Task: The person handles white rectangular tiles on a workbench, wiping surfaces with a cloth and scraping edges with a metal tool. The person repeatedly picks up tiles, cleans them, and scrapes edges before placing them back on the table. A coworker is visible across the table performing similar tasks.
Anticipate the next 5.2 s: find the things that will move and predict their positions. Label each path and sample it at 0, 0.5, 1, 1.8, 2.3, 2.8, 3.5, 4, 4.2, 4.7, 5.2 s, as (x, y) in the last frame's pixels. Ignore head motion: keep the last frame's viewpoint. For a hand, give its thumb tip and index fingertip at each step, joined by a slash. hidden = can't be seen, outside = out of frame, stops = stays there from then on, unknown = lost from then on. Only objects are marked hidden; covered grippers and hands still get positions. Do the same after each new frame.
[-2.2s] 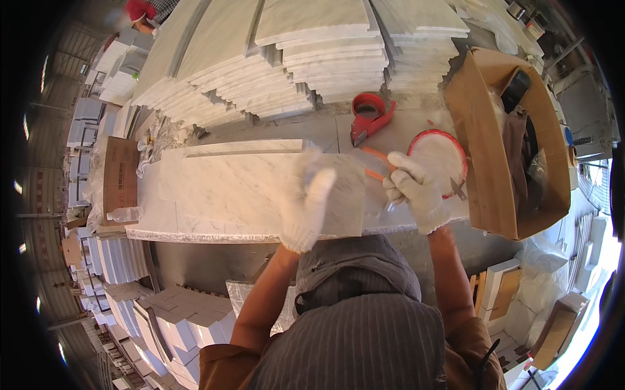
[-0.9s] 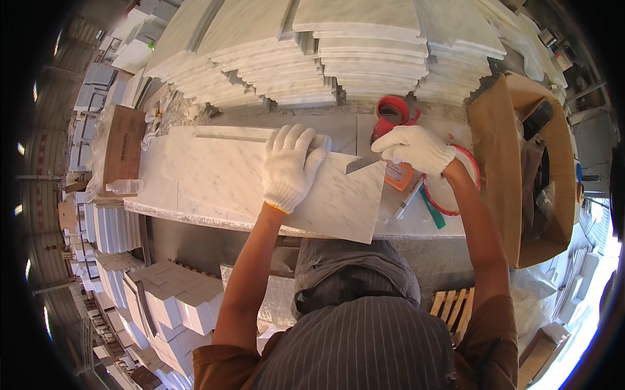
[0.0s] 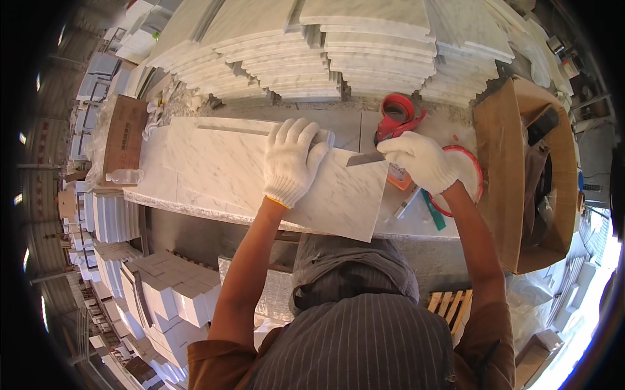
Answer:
white marble tile: (275, 180) (275, 182) (273, 181) (275, 181) (287, 184) (287, 184) (274, 188) (282, 188) stops
long metal scraper blade: (367, 159) (370, 158) (372, 166) (437, 168) (423, 183) (400, 231) (380, 224) (374, 163) (353, 175) (367, 187) (370, 188)
left hand: (323, 147)/(314, 127) (322, 144)/(313, 125) (323, 144)/(314, 126) (325, 144)/(313, 123) (401, 251)/(398, 236) (398, 240)/(387, 235) (346, 168)/(338, 154) (339, 167)/(333, 159) (336, 164)/(330, 161) stops
right hand: (396, 156)/(386, 150) (398, 162)/(389, 155) (398, 158)/(386, 152) (440, 176)/(433, 161) (424, 208)/(418, 194) (391, 246)/(387, 224) (370, 237)/(361, 230) (381, 180)/(373, 165) (369, 178)/(355, 168) (375, 185)/(359, 181) (374, 184)/(359, 180)

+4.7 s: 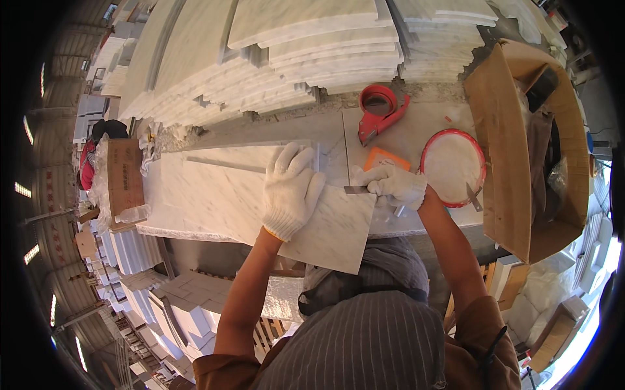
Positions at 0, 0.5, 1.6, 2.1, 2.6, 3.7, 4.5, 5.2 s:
long metal scraper blade: (359, 190) (363, 190) (378, 177) (367, 187) (365, 187) (380, 177) (379, 212) (383, 203)
left hand: (320, 177)/(312, 177) (320, 176)/(312, 175) (319, 175)/(312, 170) (320, 175)/(312, 173) (321, 175)/(312, 173) (321, 172)/(311, 172) (322, 172)/(313, 169) (332, 180)/(327, 174)
right hand: (367, 187)/(350, 185) (365, 187)/(351, 184) (393, 182)/(382, 168) (391, 199)/(381, 182) (390, 202)/(377, 184) (401, 191)/(389, 176) (374, 226)/(386, 207) (375, 226)/(388, 204)

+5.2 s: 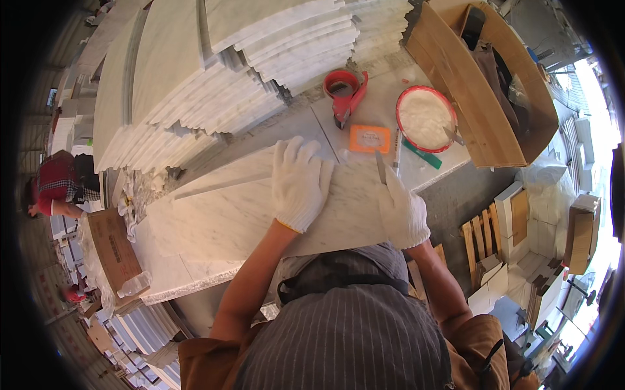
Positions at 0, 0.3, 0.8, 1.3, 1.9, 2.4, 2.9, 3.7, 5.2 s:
white marble tile: (278, 214) (279, 214) (280, 213) (277, 214) (281, 213) (285, 212) (287, 208) (290, 207) (287, 213)
long metal scraper blade: (381, 169) (380, 166) (380, 163) (377, 164) (371, 161) (422, 169) (366, 145) (374, 209) (374, 200)
left hand: (328, 163)/(321, 159) (328, 161)/(320, 158) (327, 159)/(317, 157) (326, 160)/(318, 158) (327, 161)/(319, 156) (398, 241)/(404, 213) (322, 184)/(317, 162) stops
right hand: (382, 192)/(385, 168) (382, 188)/(382, 164) (378, 183)/(382, 164) (377, 188)/(382, 164) (377, 179)/(376, 163) (415, 183)/(403, 180) (372, 166)/(368, 149) (379, 216)/(377, 209) (368, 197)/(350, 194)

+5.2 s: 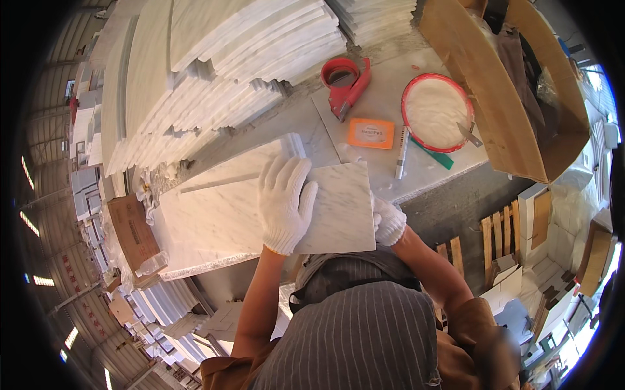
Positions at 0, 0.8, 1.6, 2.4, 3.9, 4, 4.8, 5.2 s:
long metal scraper blade: (372, 200) (364, 163) (365, 163) (365, 174) (370, 167) (367, 165) (379, 152) (363, 145)
right hand: (367, 197)/(347, 192) (367, 186)/(360, 190) (373, 175)/(350, 159) (365, 201)/(354, 196) (375, 185)/(364, 184) (372, 182)/(361, 178) (389, 182)/(370, 162) (366, 168)/(359, 153)

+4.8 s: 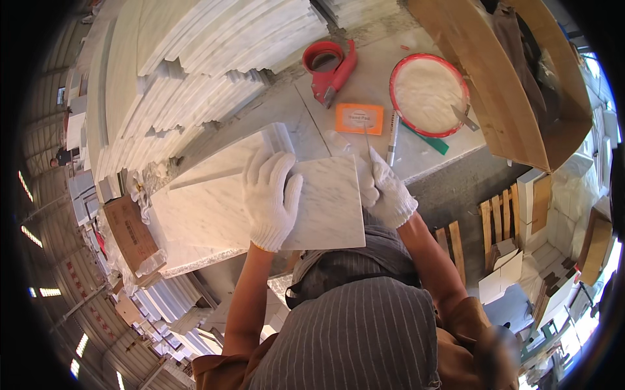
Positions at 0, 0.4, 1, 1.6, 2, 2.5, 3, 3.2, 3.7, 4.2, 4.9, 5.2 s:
white marble tile: (262, 209) (262, 209) (262, 210) (262, 208) (263, 208) (259, 210) (254, 213) (253, 212) (248, 210) (246, 212) (235, 208) (252, 206)
long metal scraper blade: (367, 138) (350, 132) (353, 137) (350, 135) (350, 139) (369, 179) (384, 172) (449, 122) (440, 121) (439, 123) stops
orange hand sanding pad: (359, 119) (359, 119) (359, 119) (359, 119) (359, 119) (359, 119) (359, 119) (359, 119) (359, 119) (355, 121) (407, 132) (391, 195)
left hand: (297, 176)/(291, 158) (295, 175)/(290, 157) (295, 175)/(291, 157) (296, 175)/(291, 156) (296, 175)/(290, 157) (302, 186)/(289, 164) (344, 202)/(345, 202) (354, 191)/(344, 165) (365, 215)/(367, 194) (336, 186)/(329, 160) (325, 174)/(314, 150) (326, 164)/(316, 142)
right hand: (378, 171)/(358, 150) (354, 156)/(347, 141) (357, 158)/(350, 149) (356, 154)/(349, 149) (356, 157)/(349, 151) (392, 198)/(385, 181) (422, 191)/(416, 170) (468, 140)/(469, 124) (450, 130)/(448, 111) (375, 140)/(368, 108) (388, 155)/(400, 100) (384, 199)/(391, 161)

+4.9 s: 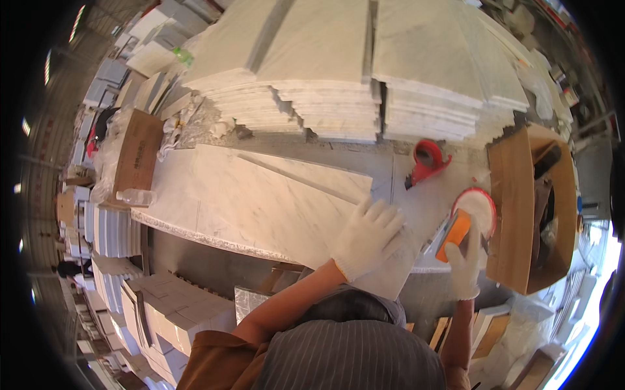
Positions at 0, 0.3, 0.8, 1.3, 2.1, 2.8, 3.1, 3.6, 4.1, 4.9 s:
white marble tile: (305, 219) (325, 227) (323, 229) (324, 230) (323, 230) (322, 230) (323, 229) (322, 231) (316, 226) (294, 218)
orange hand sanding pad: (454, 235) (416, 273) (424, 250) (415, 269) (427, 227) (429, 227) (422, 223) (428, 208) stops
left hand: (398, 236)/(401, 216) (401, 230)/(402, 211) (398, 231)/(398, 214) (401, 230)/(400, 214) (392, 220)/(390, 216) (389, 217)/(389, 211) (379, 207)/(384, 200) (374, 206)/(381, 197) (379, 209)/(381, 198) (335, 241)/(331, 220)
right hand: (443, 244)/(462, 214) (418, 272)/(429, 250) (420, 255)/(433, 238) (415, 270)/(430, 250) (435, 230)/(425, 215) (437, 234)/(426, 216) (429, 237)/(423, 214) (434, 209)/(440, 184) (432, 253)/(437, 236) (428, 238)/(432, 222)

